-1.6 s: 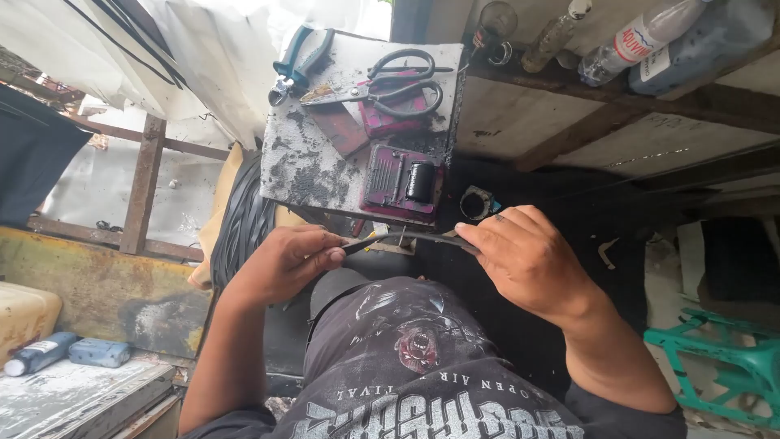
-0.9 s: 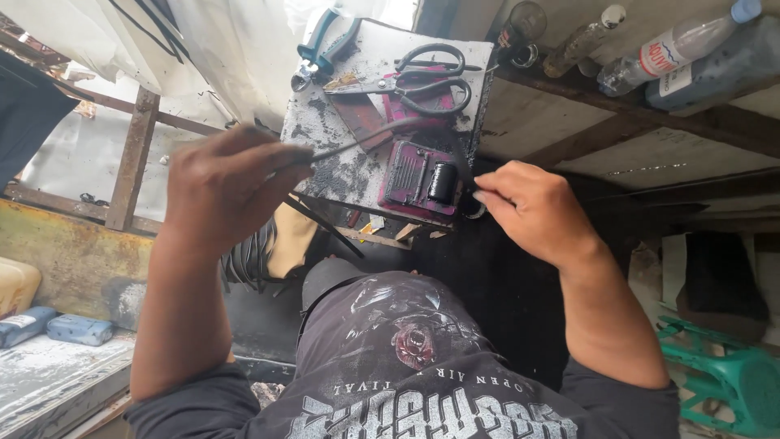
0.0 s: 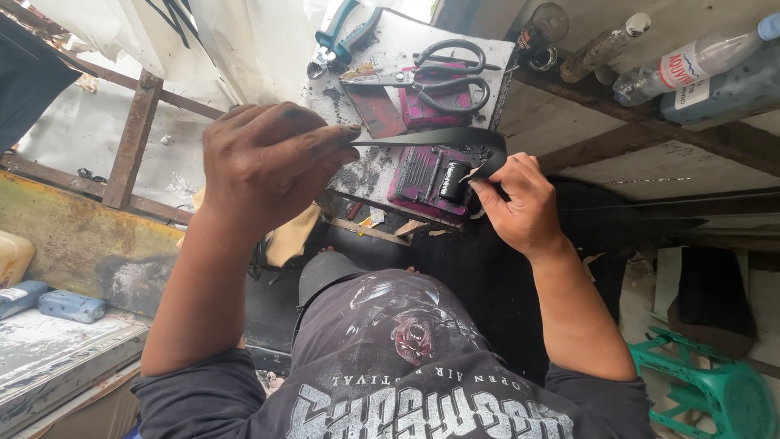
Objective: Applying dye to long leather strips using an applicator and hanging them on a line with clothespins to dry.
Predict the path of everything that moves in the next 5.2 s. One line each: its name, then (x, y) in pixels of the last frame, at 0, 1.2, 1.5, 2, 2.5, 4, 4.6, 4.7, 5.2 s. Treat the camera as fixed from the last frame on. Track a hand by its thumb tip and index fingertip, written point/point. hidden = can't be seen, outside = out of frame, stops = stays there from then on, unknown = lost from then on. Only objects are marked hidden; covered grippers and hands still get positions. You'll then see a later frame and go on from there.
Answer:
long black leather strip: (408, 139) (350, 108) (344, 119) (357, 146) (395, 160) (494, 194) (513, 214) (512, 213) (424, 175)
left hand: (355, 141)/(350, 136) (274, 92)/(274, 92) (250, 86)/(263, 92) (291, 113)/(276, 132) (328, 137)/(327, 142) (443, 176)/(446, 183) (491, 192)/(494, 189) (492, 195)/(494, 190) (374, 163)/(377, 150)
right hand: (473, 179)/(491, 188) (460, 173)/(457, 167) (457, 173)/(452, 172) (475, 182)/(459, 181) (506, 194)/(498, 196) (619, 230)/(602, 230) (579, 230)/(561, 220) (562, 224)/(542, 215) (494, 191)/(484, 186)

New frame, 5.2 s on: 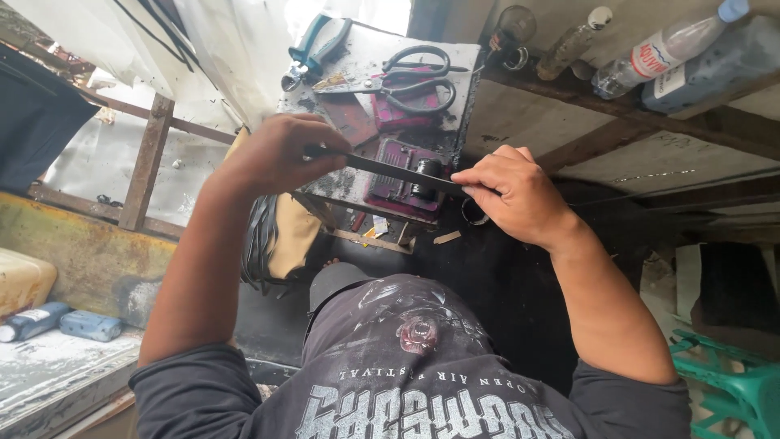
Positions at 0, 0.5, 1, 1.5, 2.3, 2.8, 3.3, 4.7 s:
long black leather strip: (396, 173) (355, 158) (405, 175) (464, 189) (472, 194) (374, 167) (410, 174) (484, 197)
left hand: (346, 164)/(349, 152) (301, 142)/(300, 143) (353, 162)/(351, 165) (414, 181)/(415, 180) (442, 180)/(450, 175) (313, 161)/(316, 153) (348, 155)/(343, 163) (448, 180)/(452, 177)
right hand: (467, 185)/(457, 181) (424, 174)/(409, 171) (474, 190)/(460, 189) (541, 208)/(523, 208) (504, 198)/(494, 189) (455, 182)/(439, 176) (488, 191)/(469, 187) (526, 205)/(510, 197)

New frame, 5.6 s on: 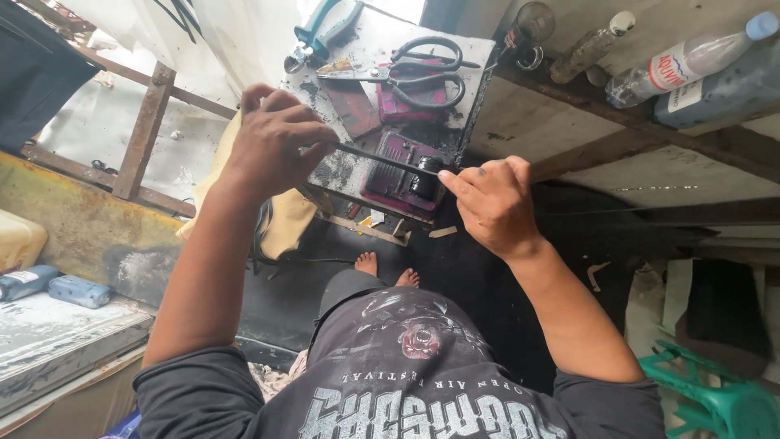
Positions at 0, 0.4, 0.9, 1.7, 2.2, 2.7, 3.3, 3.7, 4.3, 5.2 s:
long black leather strip: (388, 161) (427, 175) (473, 188) (450, 183) (430, 179) (397, 164) (459, 185) (492, 191) (463, 182) (417, 170)
left hand: (332, 140)/(331, 143) (374, 155)/(370, 162) (416, 172)/(415, 175) (393, 161)/(392, 160) (380, 161)/(382, 154) (337, 148)/(334, 147) (396, 166)/(395, 168) (433, 173)/(432, 173) (412, 165)/(421, 159) (353, 150)/(349, 156)
right hand: (461, 185)/(442, 178) (504, 197)/(482, 191) (551, 205)/(527, 202) (523, 202)/(506, 195) (493, 195)/(479, 187) (471, 183)/(452, 177) (538, 206)/(514, 201) (555, 214)/(543, 206) (517, 198)/(503, 189) (498, 191)/(477, 185)

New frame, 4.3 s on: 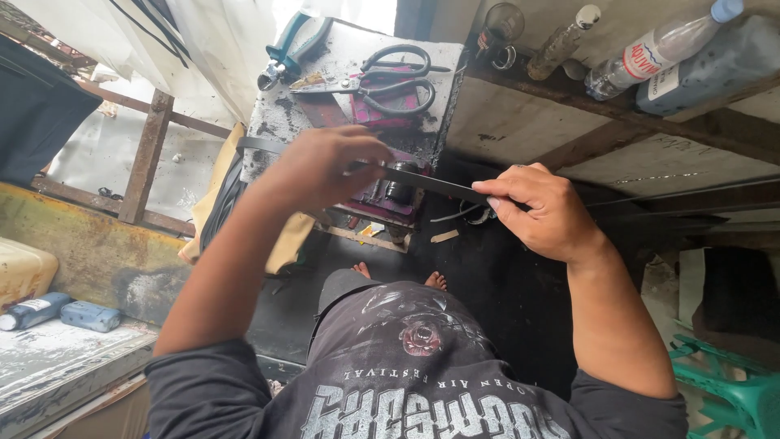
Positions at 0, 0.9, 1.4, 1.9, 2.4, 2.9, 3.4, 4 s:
long black leather strip: (436, 185) (393, 176) (451, 194) (477, 199) (408, 175) (348, 159) (381, 174) (443, 188)
left hand: (385, 172)/(393, 165) (330, 161)/(327, 168) (382, 179)/(385, 180) (423, 177)/(422, 174) (346, 163)/(346, 152) (288, 134)/(277, 151) (318, 158)/(315, 163) (375, 174)/(380, 172)
right hand: (492, 197)/(477, 189) (475, 192)/(454, 187) (533, 217)/(510, 213) (541, 209)/(524, 200) (481, 194)/(465, 186) (432, 171)/(406, 170) (454, 188)/(438, 186) (520, 205)/(503, 203)

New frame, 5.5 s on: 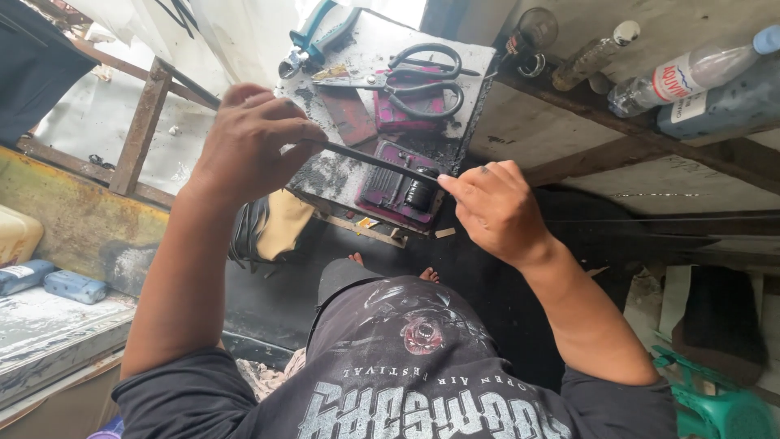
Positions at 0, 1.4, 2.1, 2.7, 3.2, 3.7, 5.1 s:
long black leather strip: (383, 163) (479, 201) (488, 207) (393, 167) (380, 167) (439, 188) (447, 183)
left hand: (318, 142)/(319, 142) (421, 178)/(412, 184) (458, 180)/(454, 179) (333, 151)/(336, 147) (324, 147)/(321, 149) (381, 169)/(380, 168) (381, 160)/(384, 157)
right hand: (460, 189)/(443, 182) (545, 227)/(529, 222) (514, 216)/(497, 204) (466, 192)/(451, 185) (447, 189)/(430, 182) (506, 211)/(488, 205) (512, 201)/(500, 195)

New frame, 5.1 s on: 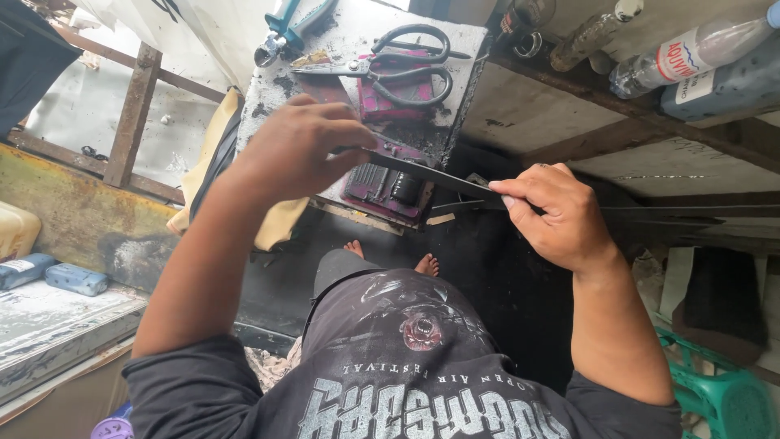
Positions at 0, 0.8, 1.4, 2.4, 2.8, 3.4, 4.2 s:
long black leather strip: (439, 177) (431, 180) (494, 206) (545, 217) (515, 205) (525, 207) (605, 298)
left hand: (369, 154)/(372, 151) (357, 157)/(350, 166) (424, 179)/(417, 185) (438, 167)/(432, 174) (415, 157)/(415, 171) (427, 168)/(430, 178) (577, 238)/(559, 238)
right hand: (507, 195)/(494, 189) (508, 193)/(491, 195) (573, 222)/(552, 226) (638, 212)/(616, 220) (594, 201)/(578, 208) (598, 207)/(585, 213) (627, 318)/(625, 312)

